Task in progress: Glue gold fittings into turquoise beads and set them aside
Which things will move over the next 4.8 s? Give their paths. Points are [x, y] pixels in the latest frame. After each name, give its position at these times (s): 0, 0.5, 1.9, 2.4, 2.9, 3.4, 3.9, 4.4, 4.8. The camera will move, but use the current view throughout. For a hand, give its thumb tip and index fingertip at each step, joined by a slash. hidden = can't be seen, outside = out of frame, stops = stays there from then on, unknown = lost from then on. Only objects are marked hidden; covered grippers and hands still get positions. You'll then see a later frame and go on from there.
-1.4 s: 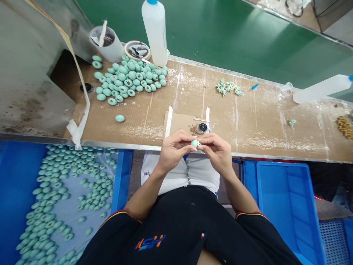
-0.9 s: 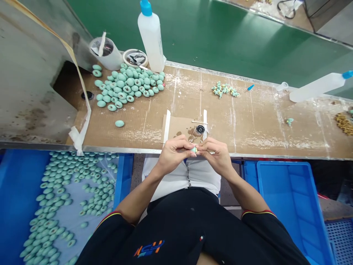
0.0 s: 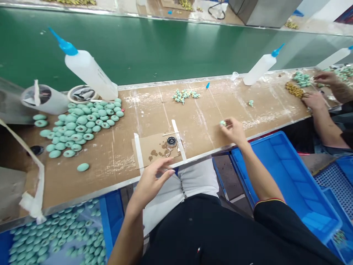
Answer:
turquoise bead with gold fitting: [223, 123] [247, 106] stops
turquoise bead: [83, 167] [83, 167] [134, 169] [139, 171] [140, 172] [144, 175] [148, 171] [159, 168] [161, 173]
small gold fitting: hidden hidden [205, 119] [203, 119] [175, 140] [172, 143] [175, 138] [168, 164] [168, 168]
left hand: [175, 168]/[174, 160] [80, 169]/[72, 169] [138, 172]/[135, 163] [144, 172]/[141, 164] [146, 173]/[143, 166] [151, 176]/[150, 168] [155, 171]/[154, 164] [167, 169]/[166, 160] [170, 172]/[169, 163]
right hand: [219, 126]/[221, 124] [241, 108]/[246, 102] [206, 120]/[205, 121] [202, 118]/[201, 119] [176, 140]/[174, 143] [174, 143]/[172, 147] [175, 138]/[174, 140] [168, 167]/[167, 166] [169, 169]/[168, 171]

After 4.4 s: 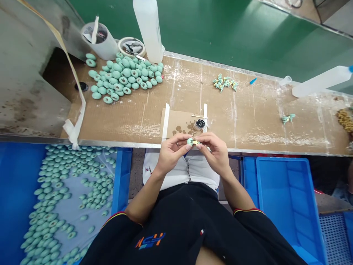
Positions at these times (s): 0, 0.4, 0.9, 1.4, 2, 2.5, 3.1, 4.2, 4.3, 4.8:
turquoise bead: [190, 141] [189, 146] [194, 149] [194, 151] [247, 124] [278, 119] stops
turquoise bead: [108, 99] [108, 99] [108, 99] [108, 99] [108, 99] [108, 99] hidden [169, 133] [169, 132] [172, 135]
small gold fitting: [195, 142] [192, 146] [196, 150] [196, 153] hidden hidden hidden hidden hidden hidden
left hand: [193, 146]/[192, 138] [194, 150]/[194, 141] [199, 152]/[197, 147] [200, 154]/[197, 151] [191, 140]/[190, 138] [134, 121]/[136, 120] unknown
right hand: [195, 144]/[193, 143] [192, 147]/[190, 148] [194, 152]/[195, 154] [195, 152]/[194, 155] [240, 125]/[240, 124] [269, 121]/[283, 116] [243, 111]/[247, 102] [233, 101]/[231, 103] [236, 100]/[234, 103] [232, 105]/[232, 104]

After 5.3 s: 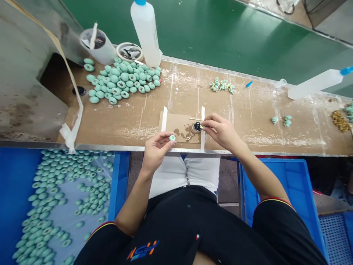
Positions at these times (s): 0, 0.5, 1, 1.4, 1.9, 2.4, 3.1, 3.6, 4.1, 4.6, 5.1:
turquoise bead: [172, 138] [170, 140] [178, 141] [191, 143] [193, 147] [192, 151] [206, 149] [266, 119] [271, 119] stops
turquoise bead: [113, 100] [113, 100] [113, 100] [113, 100] [113, 100] [113, 100] [113, 100] [113, 100] [113, 100] [116, 112] [136, 137]
small gold fitting: [201, 127] [197, 128] [201, 133] [197, 143] [195, 148] [195, 151] hidden hidden hidden hidden hidden
left hand: [177, 141]/[173, 135] [176, 143]/[173, 137] [184, 145]/[182, 137] [195, 148]/[194, 140] [195, 151]/[196, 144] [198, 154]/[195, 151] [211, 154]/[207, 146] [163, 141]/[166, 140] [110, 106]/[108, 99] [120, 114]/[117, 109] [143, 139]/[137, 132]
right hand: [203, 127]/[198, 128] [199, 128]/[194, 131] [203, 133]/[200, 132] [198, 144]/[195, 143] [194, 149]/[193, 148] [193, 152]/[194, 157] [201, 154]/[203, 151] [260, 119]/[266, 121] [264, 110]/[274, 116] [227, 101]/[228, 94] [226, 97]/[226, 95]

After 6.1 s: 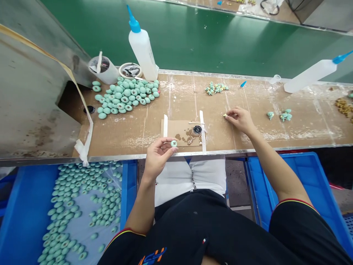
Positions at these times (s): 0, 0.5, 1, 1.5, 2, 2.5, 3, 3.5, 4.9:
turquoise bead: [174, 144] [175, 146] [175, 148] [182, 147] [191, 147] [193, 151] [193, 154] [189, 159] [206, 154]
small gold fitting: [225, 116] [203, 130] [197, 130] [203, 127] [198, 146] [197, 151] [197, 155] hidden [207, 156]
left hand: [179, 147]/[174, 141] [180, 149]/[176, 143] [182, 150]/[178, 145] [188, 150]/[185, 145] [197, 151]/[195, 144] [198, 155]/[196, 147] [199, 158]/[196, 153] [195, 163]/[190, 161] [207, 156]/[201, 150]
right hand: [224, 117]/[225, 117] [204, 131]/[201, 132] [197, 132]/[196, 135] [202, 128]/[203, 129] [198, 149]/[196, 148] [196, 152]/[195, 154] [196, 157]/[197, 159] [190, 161]/[192, 164] [203, 157]/[200, 153]

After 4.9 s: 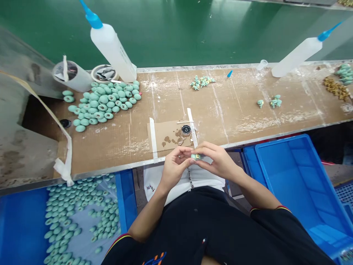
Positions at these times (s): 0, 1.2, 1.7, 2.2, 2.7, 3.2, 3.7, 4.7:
turquoise bead: [195, 156] [262, 104] stops
turquoise bead: [81, 128] [80, 129] [105, 145] [140, 150] [143, 150] [155, 149] [153, 154] [150, 153]
small gold fitting: hidden hidden hidden [211, 80] [212, 91] [197, 124] [189, 130] [185, 131]
left hand: [197, 158]/[192, 151] [88, 133]/[80, 125] [107, 143]/[104, 139] [143, 150]/[141, 144] [149, 152]/[144, 144] [159, 151]/[156, 145] [156, 156]/[156, 150] [154, 155]/[153, 149]
right hand: [194, 159]/[190, 155] [253, 107]/[267, 93] [207, 87]/[206, 83] [208, 81]/[211, 81] [211, 93]/[212, 93] [197, 124]/[196, 124] [191, 129]/[188, 132] [187, 130]/[186, 134]

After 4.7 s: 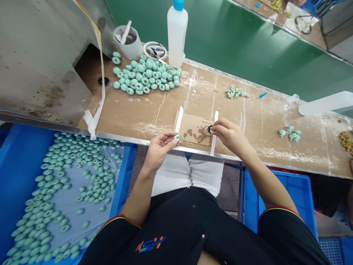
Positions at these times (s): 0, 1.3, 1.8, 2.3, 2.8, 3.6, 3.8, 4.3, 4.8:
turquoise bead: [176, 138] [202, 144] [202, 147] [202, 149] [202, 153] [201, 153] [201, 155] [206, 153] [245, 142]
small gold fitting: [211, 130] [208, 144] [205, 148] [205, 150] [205, 155] [208, 155] [208, 155] [210, 155] hidden
left hand: [180, 140]/[177, 135] [208, 150]/[204, 141] [206, 151]/[205, 144] [208, 154]/[206, 145] [211, 160]/[202, 155] [210, 160]/[201, 153] [209, 164]/[199, 158] [214, 161]/[204, 153] [218, 148]/[213, 149]
right hand: [213, 130]/[210, 133] [209, 146]/[206, 145] [203, 148]/[204, 151] [202, 149]/[203, 153] [202, 154]/[204, 160] [202, 155]/[201, 158] [201, 156]/[201, 161] [205, 158]/[205, 156] [243, 142]/[243, 139]

